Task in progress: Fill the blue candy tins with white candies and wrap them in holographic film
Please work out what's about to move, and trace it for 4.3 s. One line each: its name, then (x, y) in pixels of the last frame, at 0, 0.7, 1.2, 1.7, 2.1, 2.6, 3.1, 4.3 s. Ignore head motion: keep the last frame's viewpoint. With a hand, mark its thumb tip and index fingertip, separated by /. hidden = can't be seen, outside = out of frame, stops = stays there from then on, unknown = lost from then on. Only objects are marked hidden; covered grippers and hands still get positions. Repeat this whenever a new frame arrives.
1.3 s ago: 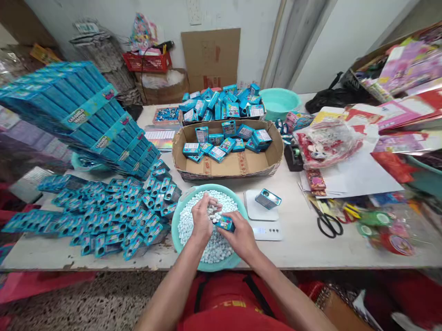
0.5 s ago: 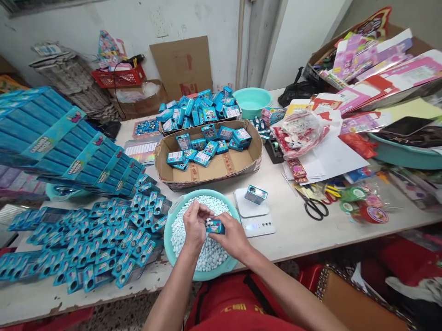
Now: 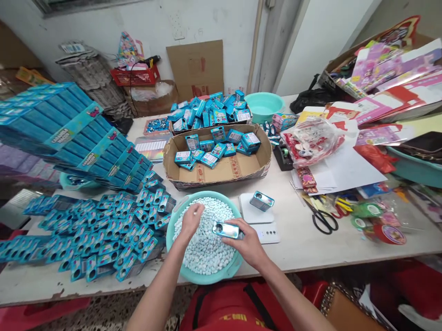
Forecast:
blue candy tin: (227, 230) (291, 210) (221, 235) (214, 229) (215, 227) (214, 228) (214, 228) (297, 225)
left hand: (204, 205)/(204, 210) (212, 217)/(211, 220) (198, 210)/(198, 213) (196, 205)/(194, 210) (196, 200)/(197, 208) (199, 200)/(203, 206) (200, 200)/(203, 206) (217, 225)/(216, 220)
right hand: (222, 240)/(223, 224) (286, 214)/(291, 202) (216, 239)/(216, 228) (210, 234)/(209, 222) (211, 232)/(209, 220) (210, 234)/(208, 220) (211, 232)/(209, 219) (295, 228)/(303, 221)

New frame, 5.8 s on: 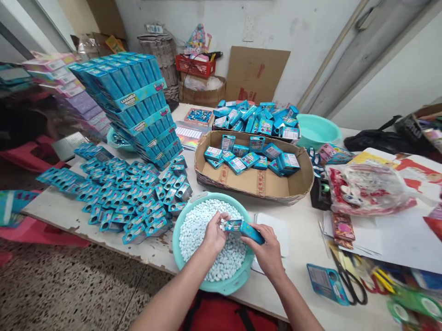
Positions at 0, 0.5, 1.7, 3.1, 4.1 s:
blue candy tin: (327, 283) (327, 283) (327, 283) (325, 279) (280, 232)
blue candy tin: (243, 229) (275, 240) (284, 230) (159, 246) (160, 240)
left hand: (220, 211)/(226, 214) (225, 219)/(225, 216) (235, 218)/(230, 215) (155, 250)/(154, 243) (225, 237)/(228, 226)
right hand: (242, 236)/(248, 225) (279, 243)/(281, 235) (287, 306)/(287, 304) (320, 273)/(333, 283) outside

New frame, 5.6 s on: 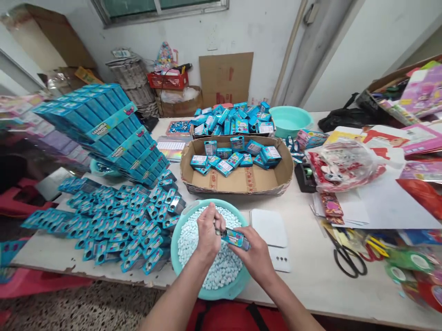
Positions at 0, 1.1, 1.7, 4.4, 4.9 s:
blue candy tin: (234, 238) (271, 228) (267, 221) hidden hidden
left hand: (213, 201)/(216, 217) (211, 212)/(209, 209) (232, 167)/(226, 161) unknown
right hand: (230, 240)/(232, 230) (270, 227)/(274, 222) (314, 261)/(315, 255) unknown

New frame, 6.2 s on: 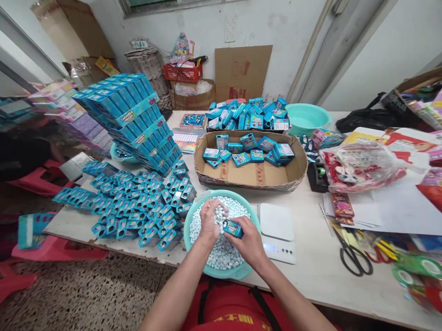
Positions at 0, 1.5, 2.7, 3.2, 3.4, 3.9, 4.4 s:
blue candy tin: (233, 228) (237, 225) (247, 222) (232, 230) (230, 228) (236, 229) (240, 226)
left hand: (219, 199)/(217, 205) (226, 199)/(228, 206) (228, 214)/(226, 217) (219, 205)/(219, 208) (216, 202)/(217, 211) (223, 198)/(223, 207) (220, 195)/(219, 202)
right hand: (227, 231)/(228, 220) (230, 231)/(232, 218) (242, 227)/(245, 216) (225, 233)/(228, 223) (224, 233)/(227, 223) (231, 232)/(231, 220) (235, 232)/(238, 219)

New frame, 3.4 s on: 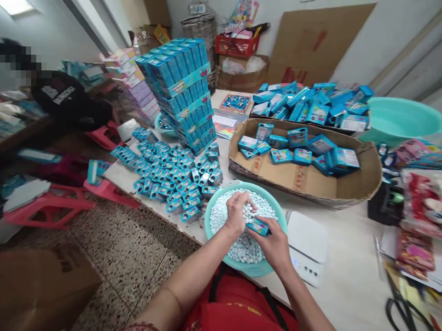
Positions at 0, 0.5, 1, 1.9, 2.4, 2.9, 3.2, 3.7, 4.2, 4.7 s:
blue candy tin: (257, 225) (263, 228) (268, 227) (333, 240) (333, 240) (333, 240) (333, 240) (333, 240) (333, 240) (345, 246)
teal basin of white candies: (245, 227) (245, 227) (245, 227) (245, 227) (245, 227) (245, 227) (247, 222) (258, 229) (260, 232) (260, 232)
white digital scale: (306, 247) (306, 247) (306, 247) (306, 247) (301, 243) (312, 251) (320, 253) stops
left hand: (248, 194)/(247, 204) (257, 192)/(254, 202) (256, 189)/(251, 196) (265, 207)/(262, 205) unknown
right hand: (249, 228)/(254, 218) (255, 228)/(259, 217) (261, 231)/(267, 219) (341, 251)/(346, 246) (333, 257)/(324, 252) (355, 270)/(345, 265) (336, 282)/(329, 278) (286, 264)/(276, 265) (366, 274)/(363, 274) (339, 243)/(345, 239)

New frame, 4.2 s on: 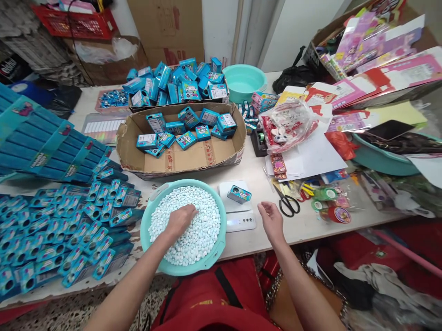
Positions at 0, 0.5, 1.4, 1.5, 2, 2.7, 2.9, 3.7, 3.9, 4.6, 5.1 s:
blue candy tin: (239, 194) (239, 196) (184, 211) (175, 210) (131, 195) (138, 197) (138, 197) (139, 197) (137, 196) stops
blue candy tin: (186, 140) (186, 140) (186, 140) (186, 140) (186, 140) (185, 142) (185, 143) (239, 214) (232, 216) (226, 241) (238, 253)
left hand: (196, 211)/(193, 215) (179, 189)/(180, 202) (173, 219)/(178, 197) (170, 220)/(174, 197) (130, 197)/(124, 191) (176, 231)/(178, 227) (175, 231)/(179, 230) (130, 203)/(134, 199) (136, 201)/(140, 202) (223, 244)/(231, 230) (213, 242)/(216, 226)
right hand: (258, 204)/(260, 203) (233, 198)/(238, 190) (173, 219)/(177, 204) (166, 220)/(169, 202) (191, 147)/(192, 141) unknown

